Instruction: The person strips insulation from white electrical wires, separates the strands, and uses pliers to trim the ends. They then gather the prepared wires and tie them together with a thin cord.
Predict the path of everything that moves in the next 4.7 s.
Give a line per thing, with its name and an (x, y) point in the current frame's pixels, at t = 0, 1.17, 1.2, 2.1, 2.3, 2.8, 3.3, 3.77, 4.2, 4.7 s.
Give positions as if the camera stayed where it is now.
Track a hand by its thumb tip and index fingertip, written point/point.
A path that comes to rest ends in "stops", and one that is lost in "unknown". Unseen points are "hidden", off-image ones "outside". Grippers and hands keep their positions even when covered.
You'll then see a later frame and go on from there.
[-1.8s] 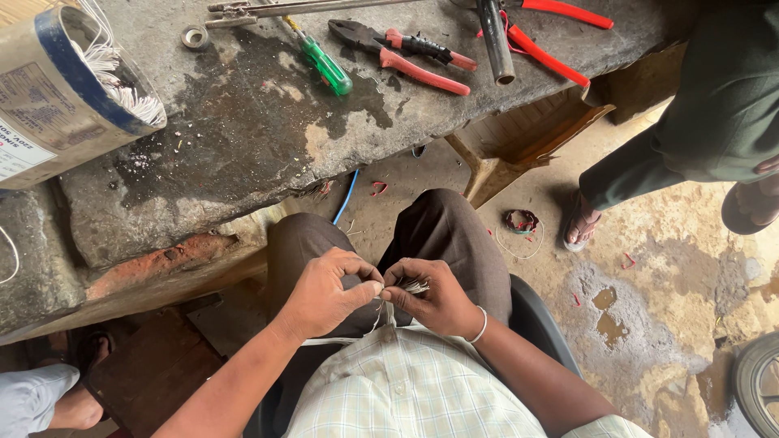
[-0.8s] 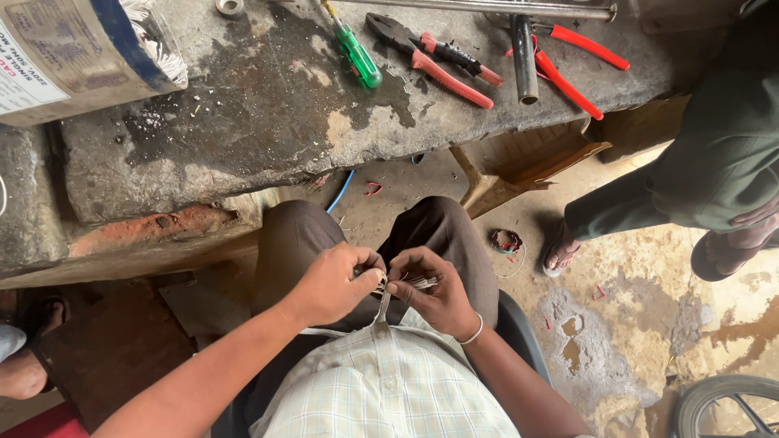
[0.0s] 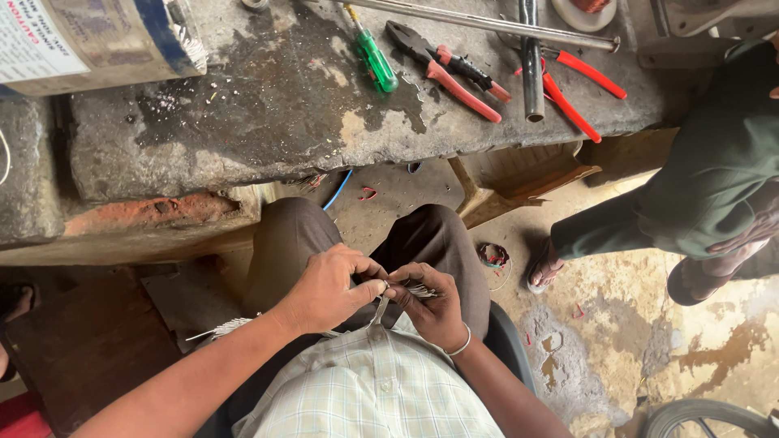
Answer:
right hand: (387, 291)/(391, 281) (399, 276)/(408, 261) (399, 276)/(408, 261) (385, 297)/(385, 287) (388, 298)/(389, 294) (389, 282)/(395, 266) (387, 285)/(394, 264) (386, 292)/(387, 279) (387, 293)/(389, 289) (405, 292)/(405, 275)

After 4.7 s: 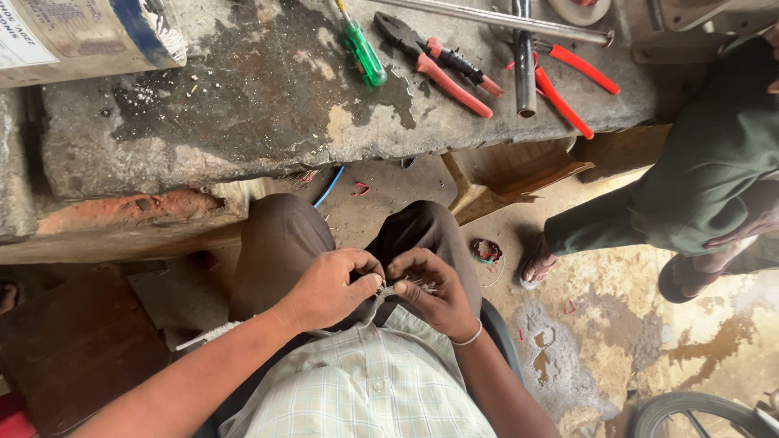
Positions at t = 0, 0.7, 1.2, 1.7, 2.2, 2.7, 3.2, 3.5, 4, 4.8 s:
bundle of white wires: (376, 307) (386, 295) (410, 297) (408, 303) (408, 310) (402, 309) (400, 310) (396, 307) (378, 303) (380, 290)
pliers with pink and black handles: (433, 58) (433, 58) (554, 132) (481, 345) (473, 350) (474, 351) (467, 342) (460, 336) (447, 335) (479, 322)
left hand: (375, 282)/(377, 279) (386, 273)/(392, 273) (405, 290)/(407, 285) (406, 297)/(405, 292) (406, 311)/(404, 304) (406, 314)/(405, 306) (403, 311)/(398, 305) (395, 307)/(391, 298) (374, 277)/(385, 268) (371, 256)/(370, 257)
right hand: (396, 290)/(396, 273) (450, 97)/(474, 33) (555, 169)/(520, 141) (509, 377)/(479, 363) (512, 387)/(476, 370) (500, 384)/(470, 375) (488, 379)/(474, 334) (479, 371)/(465, 318) (459, 363)/(448, 323) (499, 353)/(468, 337)

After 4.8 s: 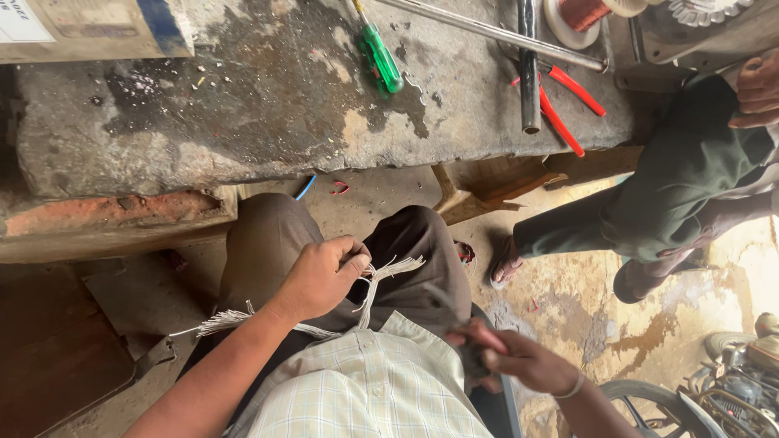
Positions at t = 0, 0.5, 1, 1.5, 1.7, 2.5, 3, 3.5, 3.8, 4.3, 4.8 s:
bundle of white wires: (370, 294) (363, 287) (366, 287) (356, 278) (355, 277) (389, 211) (337, 163) (310, 156) (299, 149) stops
pliers with pink and black handles: (469, 326) (470, 114) (469, 95) stops
left hand: (362, 260)/(360, 260) (316, 265)/(335, 235) (368, 289)/(379, 277) (361, 273)/(368, 270) (357, 277)/(367, 270) (392, 222)/(397, 212) (350, 179)/(358, 187) (318, 165)/(328, 180) (312, 157)/(316, 177) stops
right hand: (484, 355)/(453, 339) (477, 169)/(511, 113) (402, 286)/(398, 270) (485, 370)/(501, 346) (491, 344)/(490, 305) (423, 211)/(419, 206) (394, 177)/(395, 141) (358, 180)/(357, 171) (366, 181)/(376, 153) (353, 183)/(368, 156) (357, 202)/(372, 174)

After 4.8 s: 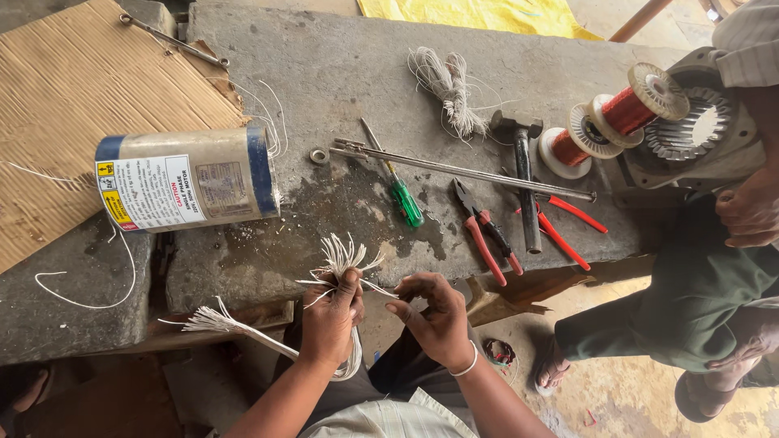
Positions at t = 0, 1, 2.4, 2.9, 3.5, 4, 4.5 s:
bundle of white wires: (342, 268) (345, 271) (352, 278) (355, 280) (358, 283) stops
left hand: (351, 274)/(356, 287) (356, 278)/(358, 291) (366, 286)/(363, 302) (368, 288)/(365, 303) (374, 292)/(373, 305) stops
right hand: (389, 308)/(403, 285) (371, 343)/(387, 302) (386, 308)/(397, 284) (399, 299)/(409, 270) (386, 306)/(408, 280) stops

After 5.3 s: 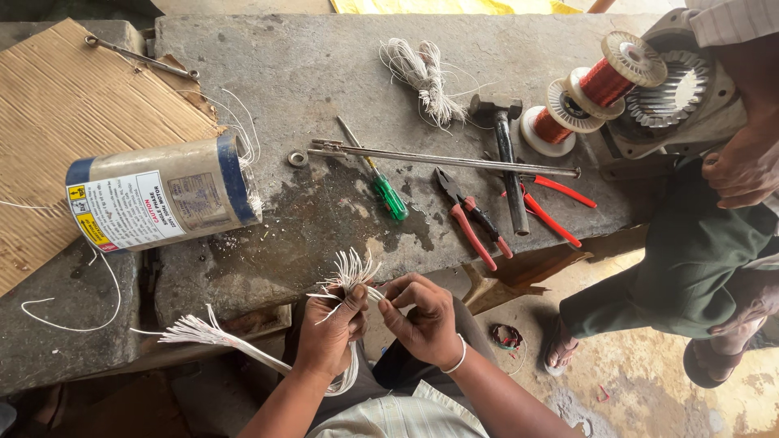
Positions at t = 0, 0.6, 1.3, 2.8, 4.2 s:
right hand: (380, 305)/(400, 309) (378, 306)/(389, 268) (377, 302)/(395, 277) (381, 302)/(395, 290) (383, 306)/(395, 254)

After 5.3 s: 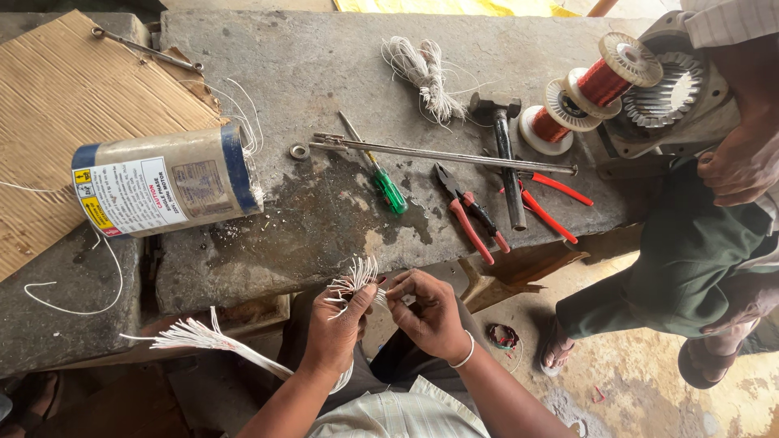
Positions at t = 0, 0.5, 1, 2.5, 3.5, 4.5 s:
right hand: (391, 305)/(391, 298) (385, 294)/(390, 259) (387, 297)/(395, 266) (391, 292)/(395, 262) (387, 297)/(395, 275) (393, 292)/(408, 294)

